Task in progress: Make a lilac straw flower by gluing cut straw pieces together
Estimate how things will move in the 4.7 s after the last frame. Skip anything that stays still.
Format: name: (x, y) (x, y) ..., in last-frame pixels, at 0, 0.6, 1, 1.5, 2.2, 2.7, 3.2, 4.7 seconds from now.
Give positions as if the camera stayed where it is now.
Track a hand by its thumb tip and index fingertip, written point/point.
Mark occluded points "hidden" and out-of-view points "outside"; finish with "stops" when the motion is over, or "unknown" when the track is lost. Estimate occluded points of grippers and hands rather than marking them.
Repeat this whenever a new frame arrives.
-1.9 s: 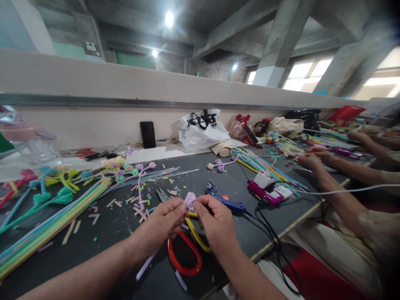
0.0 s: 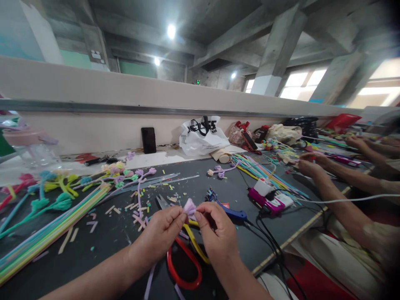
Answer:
lilac straw flower with stem: (189, 208) (190, 209) (188, 209) (187, 208) (189, 211) (188, 212) (189, 215) (192, 256)
left hand: (187, 215)/(182, 230) (187, 218)/(179, 233) (184, 219)/(183, 230) (180, 223)/(180, 229) (179, 227)/(180, 230) (179, 228)/(181, 229) (176, 230)/(182, 230) (187, 256)/(179, 271)
right hand: (198, 213)/(196, 214) (196, 215)/(195, 221) (196, 213)/(194, 218) (193, 215)/(191, 217) (199, 211)/(194, 211) (193, 217)/(191, 220) (197, 212)/(194, 216) (199, 241)/(196, 251)

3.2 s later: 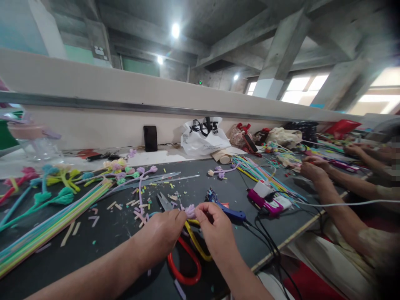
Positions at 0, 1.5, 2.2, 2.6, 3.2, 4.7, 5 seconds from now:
lilac straw flower with stem: (190, 212) (192, 251) (190, 254) (190, 255) (188, 250) (190, 238) (191, 240)
left hand: (177, 226)/(182, 227) (188, 250)/(180, 265) (188, 254)/(174, 267) (188, 254)/(172, 266) (188, 249)/(170, 262) (185, 234)/(175, 246) (186, 236)/(183, 247)
right hand: (198, 209)/(195, 213) (200, 237)/(196, 247) (198, 251)/(196, 256) (201, 250)/(203, 259) (197, 247)/(195, 254) (194, 239)/(194, 243) (195, 239)/(197, 246)

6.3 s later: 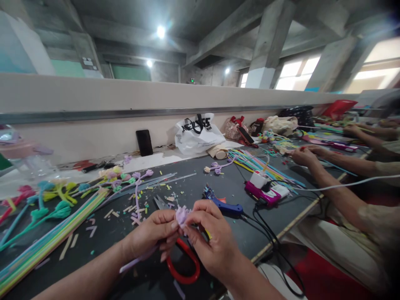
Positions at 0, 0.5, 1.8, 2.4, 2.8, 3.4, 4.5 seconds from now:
left hand: (179, 223)/(179, 232) (177, 226)/(180, 236) (184, 225)/(176, 240) (182, 220)/(174, 235) (181, 221)/(172, 235) (182, 222)/(175, 236) (179, 229)/(180, 239)
right hand: (190, 227)/(186, 227) (190, 228)/(187, 230) (193, 222)/(190, 227) (192, 219)/(192, 220) (192, 217)/(191, 221) (194, 220)/(187, 223) (194, 226)/(189, 226)

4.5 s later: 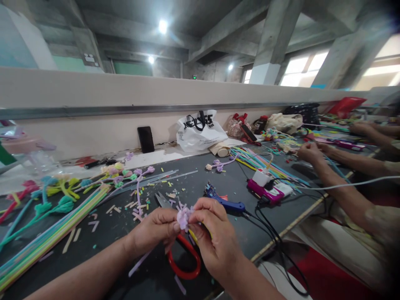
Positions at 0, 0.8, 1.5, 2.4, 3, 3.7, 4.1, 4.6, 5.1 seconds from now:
lilac straw flower with stem: (183, 218) (186, 215) (185, 213) (185, 213) (183, 225) (186, 245) (186, 250) (187, 246) (186, 218)
left hand: (181, 225)/(181, 235) (184, 220)/(175, 233) (182, 219)/(177, 232) (183, 219)/(174, 234) (179, 230)/(174, 242) (185, 247)/(177, 262) (185, 253)/(179, 268) (185, 248)/(177, 262) (184, 224)/(179, 240)
right hand: (196, 223)/(190, 222) (193, 219)/(192, 221) (191, 219)/(189, 218) (193, 216)/(189, 220) (204, 212)/(196, 209) (195, 238)/(188, 243) (195, 240)/(188, 251) (195, 239)/(192, 243) (201, 213)/(197, 205)

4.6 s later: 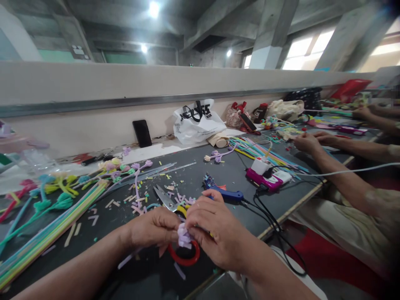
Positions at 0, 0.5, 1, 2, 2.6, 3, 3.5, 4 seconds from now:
lilac straw flower with stem: (184, 235) (182, 209) (179, 194) (181, 205) (190, 193) (179, 201) (170, 189) (180, 203)
left hand: (181, 238)/(174, 251) (180, 214)/(176, 230) (177, 201)/(180, 211) (182, 210)/(185, 211) (180, 209)/(185, 197) (181, 210)/(189, 201) (174, 197)/(179, 199) (181, 212)/(181, 222)
right hand: (191, 228)/(188, 233) (197, 203)/(193, 195) (182, 202)/(175, 198) (178, 211)/(170, 201) (187, 202)/(187, 217) (183, 209)/(185, 222) (196, 200)/(193, 207) (197, 207)/(187, 205)

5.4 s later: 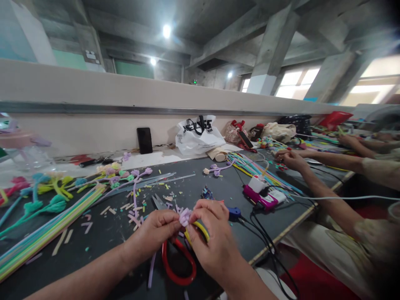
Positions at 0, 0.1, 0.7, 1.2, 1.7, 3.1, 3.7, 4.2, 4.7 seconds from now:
right hand: (194, 226)/(191, 223) (195, 225)/(191, 224) (195, 219)/(190, 221) (191, 217)/(189, 220) (207, 221)/(201, 221) (196, 220)/(193, 224) (194, 221)/(191, 225) (193, 219)/(189, 224) (206, 218)/(199, 218)

